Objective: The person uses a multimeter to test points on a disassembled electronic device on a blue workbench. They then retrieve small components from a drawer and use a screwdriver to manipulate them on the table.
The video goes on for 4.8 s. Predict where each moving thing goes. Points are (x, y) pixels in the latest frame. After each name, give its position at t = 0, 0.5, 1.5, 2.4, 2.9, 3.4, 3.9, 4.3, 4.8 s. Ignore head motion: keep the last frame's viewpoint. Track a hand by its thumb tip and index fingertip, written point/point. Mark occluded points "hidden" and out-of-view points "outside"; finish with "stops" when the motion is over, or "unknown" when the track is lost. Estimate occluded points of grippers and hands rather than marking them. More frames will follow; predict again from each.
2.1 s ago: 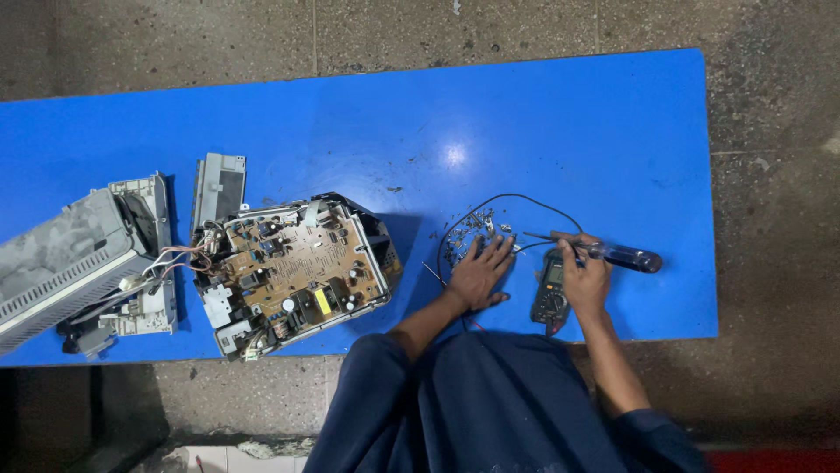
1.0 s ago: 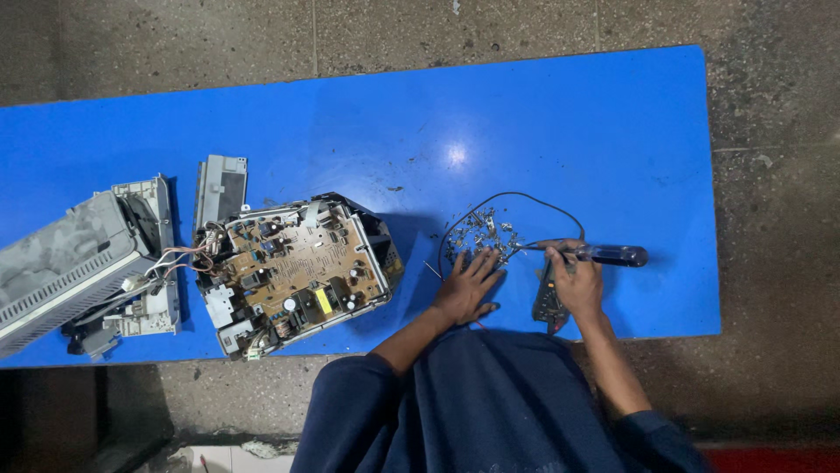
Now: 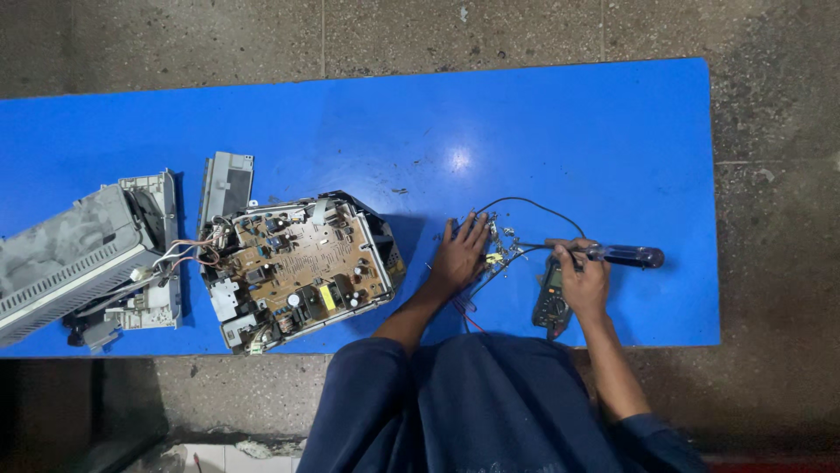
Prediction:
long screwdriver with translucent purple handle: (598, 252) (590, 249) (573, 250) (565, 293) (554, 301) (551, 305) (560, 309) (559, 307) (531, 306)
left hand: (484, 265)/(486, 225) (477, 282)/(471, 244) (470, 326)/(470, 284) (470, 294)/(457, 252) (453, 324)/(443, 284) (451, 323)/(442, 289) (471, 317)/(465, 282) (447, 322)/(437, 284) (452, 320)/(445, 289)
right hand: (559, 249)/(562, 252) (551, 246)/(555, 247) (536, 249)/(542, 245) (526, 290)/(532, 287) (516, 298)/(521, 298) (513, 303)/(516, 303) (521, 304)/(523, 302) (520, 305)/(523, 302) (505, 305)/(504, 302)

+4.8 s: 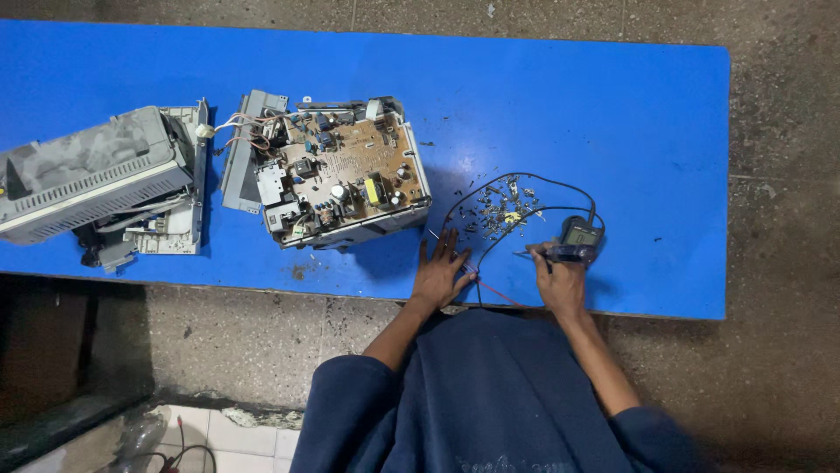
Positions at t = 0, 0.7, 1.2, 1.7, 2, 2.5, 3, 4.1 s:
long screwdriver with translucent purple handle: (560, 254) (588, 261) (592, 260) (592, 258) (596, 259) (594, 258) (589, 257) (586, 280)
left hand: (475, 275)/(469, 247) (502, 300)/(504, 269) (507, 288)/(504, 260) (512, 287)/(514, 253) (518, 296)/(523, 262) (498, 286)/(501, 253) (476, 261)/(471, 241) (497, 224)/(491, 219)
right hand: (535, 252)/(534, 249) (558, 258)/(557, 254) (558, 257)/(558, 255) (560, 256)/(559, 253) (562, 255)/(560, 252) (561, 255)/(560, 252) (557, 256)/(558, 253) (557, 272)/(553, 265)

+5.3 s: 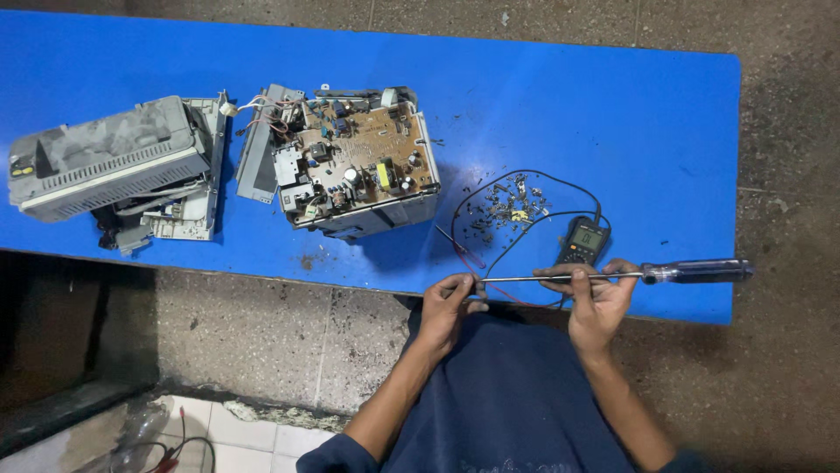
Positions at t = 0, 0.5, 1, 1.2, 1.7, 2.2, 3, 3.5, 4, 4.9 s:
long screwdriver with translucent purple handle: (630, 275) (624, 286) (608, 319) (605, 311) (590, 326) (608, 169) (523, 127) (545, 121) (527, 133) (482, 118)
small screw: (474, 280) (468, 281) (463, 278) (455, 273) (429, 258) hidden hidden hidden hidden hidden
left hand: (468, 277)/(477, 280) (462, 274)/(473, 281) (454, 273)/(467, 277) (447, 270)/(461, 269) (420, 256)/(441, 248) (353, 183)/(358, 137) (406, 193)/(403, 140) (410, 181)/(408, 167) (412, 183)/(411, 173) (423, 211)/(417, 152)
right hand: (581, 270)/(603, 265) (567, 278)/(589, 277) (548, 296)/(574, 300) (547, 294)/(574, 296) (523, 301)/(545, 287) (519, 178)/(538, 163) (456, 163)/(466, 139) (470, 151)/(483, 134) (465, 168)/(467, 143) (437, 159)/(435, 141)

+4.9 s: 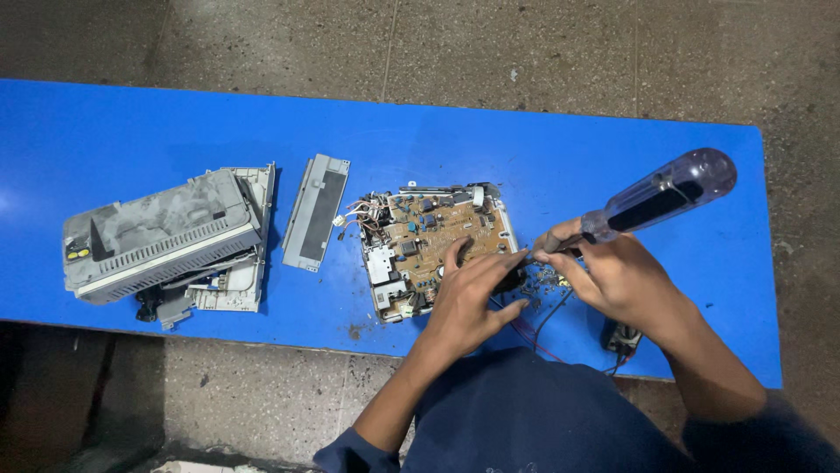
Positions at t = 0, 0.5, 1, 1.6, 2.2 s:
long screwdriver with translucent purple handle: (601, 226) (570, 239) (591, 239) (541, 223) (550, 253)
left hand: (527, 308)/(523, 252) (530, 272)/(526, 260) (538, 283)/(537, 267) (520, 273)/(521, 264) (516, 275)/(519, 259)
right hand: (549, 261)/(545, 243) (531, 272)/(535, 251) (538, 267)/(539, 248) (533, 262)/(526, 237) (534, 278)/(531, 259)

